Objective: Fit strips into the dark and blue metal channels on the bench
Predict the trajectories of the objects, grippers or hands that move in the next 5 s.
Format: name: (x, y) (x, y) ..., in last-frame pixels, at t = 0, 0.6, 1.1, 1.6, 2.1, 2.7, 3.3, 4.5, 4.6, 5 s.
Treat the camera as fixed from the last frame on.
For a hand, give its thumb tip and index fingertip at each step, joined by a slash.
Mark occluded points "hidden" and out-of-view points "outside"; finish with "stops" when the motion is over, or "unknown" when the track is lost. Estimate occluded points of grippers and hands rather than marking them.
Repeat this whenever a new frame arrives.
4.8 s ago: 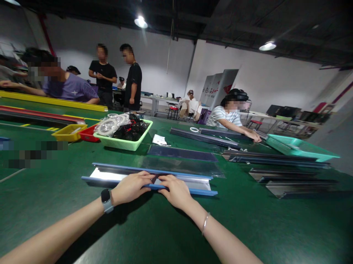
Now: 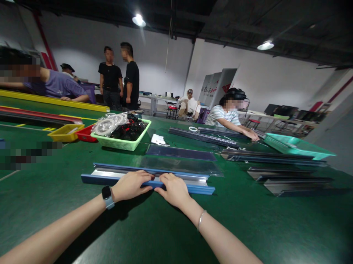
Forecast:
left hand: (152, 187)/(156, 181) (153, 188)/(152, 184) (155, 188)/(152, 186) (156, 188)/(155, 184) (156, 188)/(155, 183) (156, 188)/(155, 183) (158, 188)/(152, 184) (157, 187)/(152, 183) (156, 186)/(152, 183) (160, 187)/(149, 185)

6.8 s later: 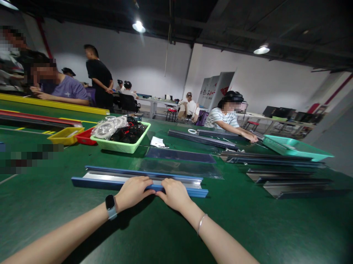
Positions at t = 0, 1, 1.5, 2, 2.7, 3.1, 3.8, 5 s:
left hand: (154, 191)/(151, 188) (154, 191)/(149, 188) (154, 190)/(152, 186) (154, 190)/(153, 186) (158, 191)/(153, 187) (163, 192)/(158, 186) (158, 191)/(157, 187) (158, 190)/(155, 188)
right hand: (157, 193)/(163, 189) (157, 193)/(163, 189) (156, 193)/(161, 187) (156, 193)/(157, 183) (160, 192)/(157, 185) stops

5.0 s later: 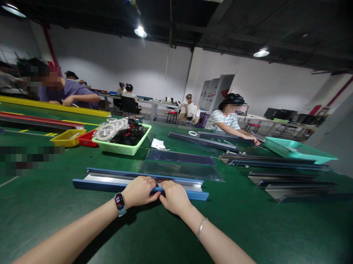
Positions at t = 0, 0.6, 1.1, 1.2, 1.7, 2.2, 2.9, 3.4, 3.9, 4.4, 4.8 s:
right hand: (162, 194)/(160, 187) (162, 194)/(164, 191) (161, 195)/(164, 192) (161, 195)/(165, 192) (162, 194)/(165, 190) (162, 195)/(165, 190) (162, 194)/(166, 191) (162, 195)/(167, 190) stops

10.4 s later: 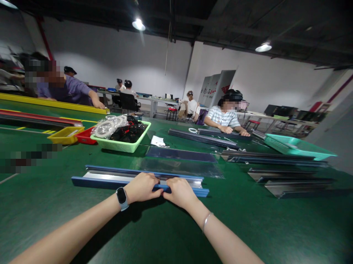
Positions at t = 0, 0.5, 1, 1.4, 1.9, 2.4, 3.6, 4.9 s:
blue metal channel: (142, 181) (141, 182) (137, 181) (137, 181) (137, 181) (137, 181) (137, 181) (134, 180)

